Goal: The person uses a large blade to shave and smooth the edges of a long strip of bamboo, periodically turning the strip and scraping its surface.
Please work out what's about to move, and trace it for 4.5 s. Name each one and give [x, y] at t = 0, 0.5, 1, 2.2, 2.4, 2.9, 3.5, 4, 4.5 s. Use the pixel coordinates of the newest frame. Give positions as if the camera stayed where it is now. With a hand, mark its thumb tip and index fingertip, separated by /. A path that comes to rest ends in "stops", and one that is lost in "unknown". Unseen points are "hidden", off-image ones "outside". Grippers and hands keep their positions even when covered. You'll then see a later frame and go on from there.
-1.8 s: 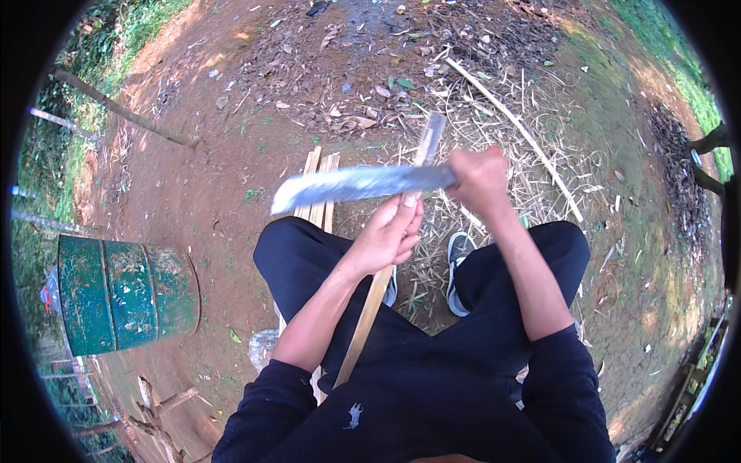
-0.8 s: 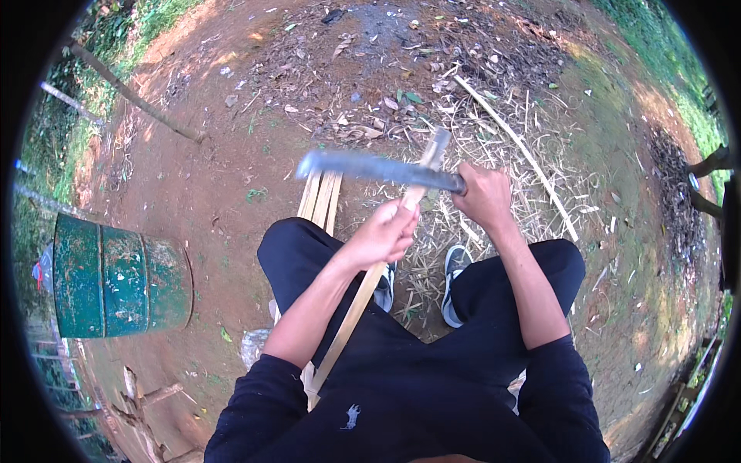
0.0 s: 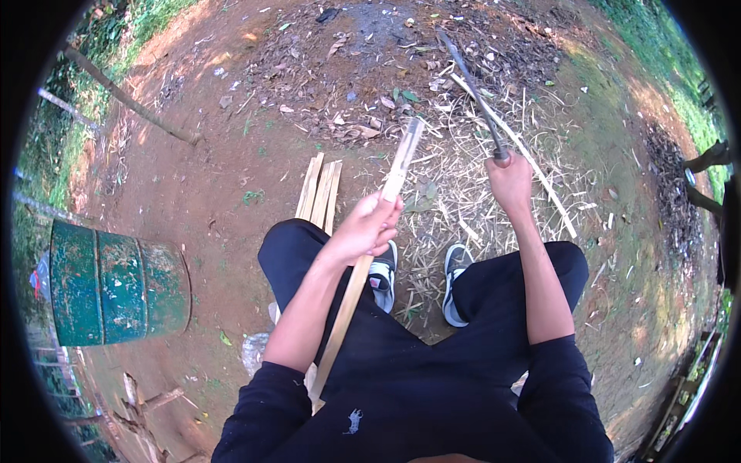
machete with reddish handle: [482, 106] [388, 183] [407, 182] [408, 185] [426, 160] [386, 193] [414, 166] [481, 119] [426, 152]
long bamboo strip: [365, 262] [380, 265] [386, 266] [385, 264] [372, 259] [379, 261] [387, 268] [387, 273] [383, 263]
left hand: [394, 195]/[402, 211] [412, 203]/[423, 218] [417, 211]/[424, 223] [417, 205]/[423, 216] [399, 191]/[408, 201] [405, 200]/[416, 214] [417, 205]/[424, 219] [422, 220]/[429, 232] [417, 209]/[430, 205]
right hand: [493, 160]/[495, 169] [449, 201]/[456, 197] [458, 191]/[465, 185] [456, 188]/[462, 181] [478, 171]/[484, 170] [449, 193]/[454, 185] [470, 168]/[478, 172] [507, 153]/[510, 158] [478, 175]/[488, 182]

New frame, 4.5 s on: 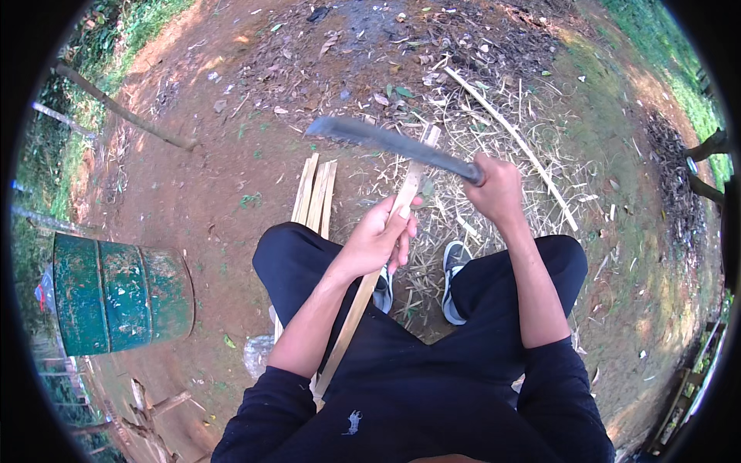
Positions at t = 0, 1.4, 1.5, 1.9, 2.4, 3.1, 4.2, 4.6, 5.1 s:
machete with reddish handle: [415, 150] [364, 198] [381, 191] [415, 163] [483, 126] [382, 182] [418, 145] [426, 138] [556, 105]
left hand: [406, 211]/[420, 205] [396, 207]/[403, 216] [398, 206]/[404, 208] [402, 184]/[402, 177] [398, 217]/[399, 204] [392, 197]/[407, 202] [400, 194]/[410, 198] [400, 192]/[409, 196] [399, 198]/[408, 202]
right hand: [470, 171]/[480, 179] [431, 194]/[438, 192] [439, 185]/[445, 183] [465, 169]/[471, 165] [515, 156]/[520, 159] [438, 188]/[448, 187] [471, 163]/[478, 164] [477, 164]/[482, 166] [545, 134]/[546, 147]

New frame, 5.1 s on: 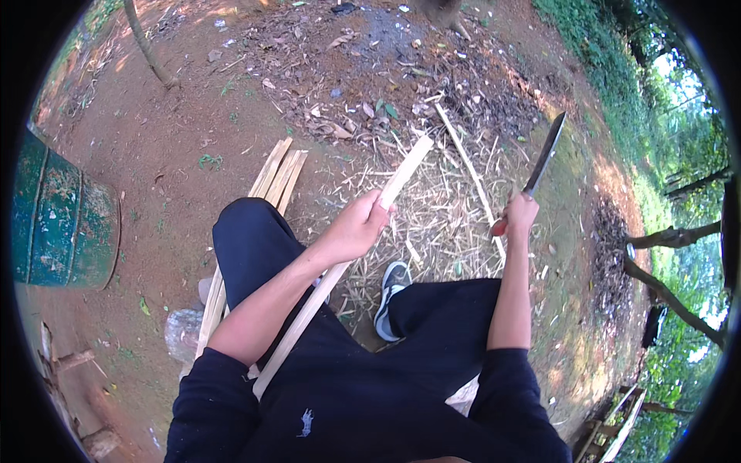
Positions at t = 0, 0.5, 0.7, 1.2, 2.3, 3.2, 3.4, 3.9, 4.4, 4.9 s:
machete with reddish handle: [537, 174] [389, 185] [399, 184] [424, 174] [468, 161] [470, 145] [431, 162] [388, 180] [380, 192] [396, 184]
long bamboo strip: [343, 264] [352, 271] [351, 279] [354, 283] [341, 295] [379, 226] [383, 226] [380, 235] [368, 233] [374, 243]
left hand: [393, 206]/[397, 212] [405, 216]/[407, 213] [405, 222]/[403, 216] [406, 227]/[397, 231] [338, 302]/[338, 301] [405, 190]/[412, 190] [400, 200]/[412, 195] [405, 223]/[406, 219] [394, 213]/[388, 211] [395, 219]/[392, 223]
right hand: [519, 194]/[516, 205] [443, 205]/[449, 206] [451, 201]/[457, 200] [470, 196]/[472, 200] [441, 193]/[449, 206] [456, 197]/[459, 210] [448, 206]/[451, 212] [437, 210]/[442, 209] [427, 207]/[434, 207] [441, 200]/[444, 203]

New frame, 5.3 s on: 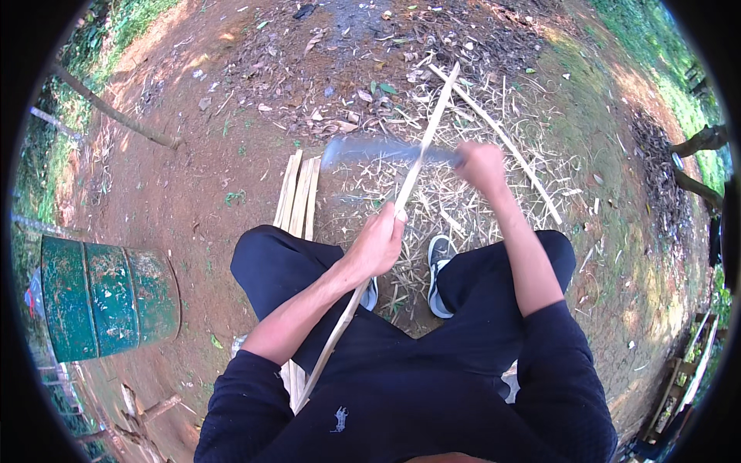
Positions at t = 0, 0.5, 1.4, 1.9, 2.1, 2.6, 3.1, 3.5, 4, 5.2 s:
machete with reddish handle: [408, 152] [429, 142] [426, 126] [422, 141] [387, 173] [428, 130] [490, 118] [388, 136] [363, 123] [363, 111]
long bamboo strip: [390, 231] [395, 228] [393, 214] [389, 204] [382, 219] [387, 225] [374, 204] [386, 205] [365, 195] [442, 164]
left hand: [399, 214]/[398, 217] [405, 215]/[405, 221] [393, 202]/[404, 226] [388, 182]/[398, 204] [384, 188]/[393, 211] [390, 199]/[397, 223] [379, 158]/[399, 162] [406, 159]/[419, 168] [383, 147]/[386, 150] [371, 167]/[353, 161]
right hand: [463, 155]/[466, 155] [473, 154]/[475, 157] [459, 150]/[462, 153] [466, 155]/[470, 157] [443, 166]/[448, 169] [469, 151]/[473, 151] [474, 136]/[473, 145] [420, 148]/[400, 170] [409, 173]/[386, 192] [439, 159]/[433, 170]

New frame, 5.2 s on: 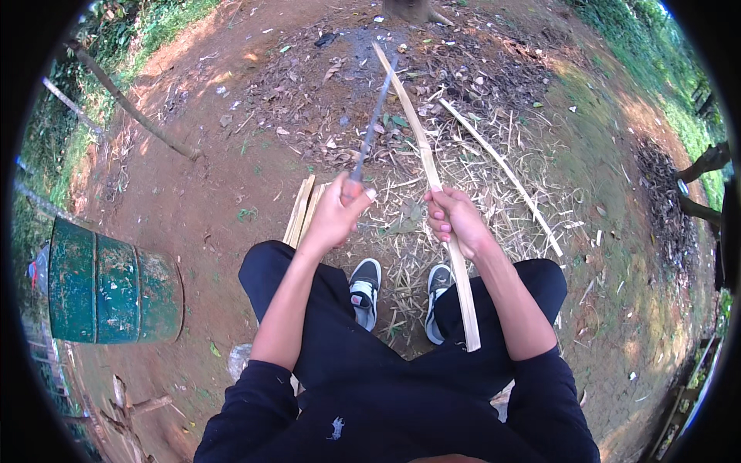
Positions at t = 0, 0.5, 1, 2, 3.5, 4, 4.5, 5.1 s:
machete with reddish handle: [367, 141] [389, 155] [359, 149] [305, 127] [433, 201] [424, 183] [411, 167] [364, 146]
long bamboo strip: [437, 192] [417, 192] [403, 202] [388, 224] [441, 201] [438, 213] [434, 205] [412, 206]
left hand: [371, 192]/[357, 186] [364, 202]/[348, 207] [334, 194]/[329, 194] [306, 167]/[304, 170] [383, 232]/[376, 231] [380, 220]/[375, 217] [371, 203]/[366, 201] [341, 191]/[337, 193]
right hand: [434, 188]/[429, 198] [418, 205]/[418, 221] [412, 231]/[418, 247] [407, 259]/[412, 274] [435, 231]/[434, 220] [433, 232]/[439, 235] [429, 229]/[431, 234] [425, 243]/[428, 250]

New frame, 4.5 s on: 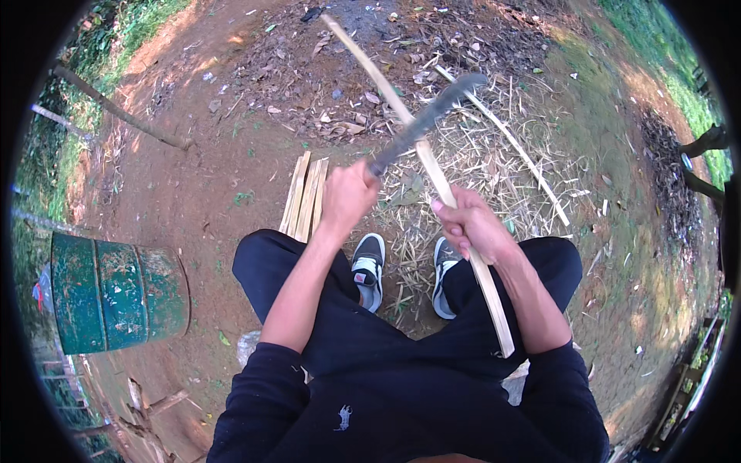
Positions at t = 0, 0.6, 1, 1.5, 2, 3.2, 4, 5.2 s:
machete with reddish handle: [410, 137] [359, 117] [377, 129] [402, 140] [377, 130] [362, 117] [353, 114] [294, 109]
long bamboo strip: [438, 177] [414, 179] [417, 173] [422, 173] [413, 176] [416, 173] [420, 185] [359, 174]
left hand: [370, 178]/[364, 176] [337, 167]/[333, 169] [342, 171]/[337, 171] [358, 174]/[351, 176] [334, 171]/[328, 173] [335, 166]/[331, 168] [331, 154]/[328, 158] [331, 131]/[340, 138]
right hand: [433, 203]/[436, 209] [430, 219]/[434, 225] [431, 210]/[437, 225] [433, 212]/[437, 222] [429, 218]/[439, 232] [448, 213]/[457, 227] [440, 216]/[450, 230] [404, 238]/[416, 258]

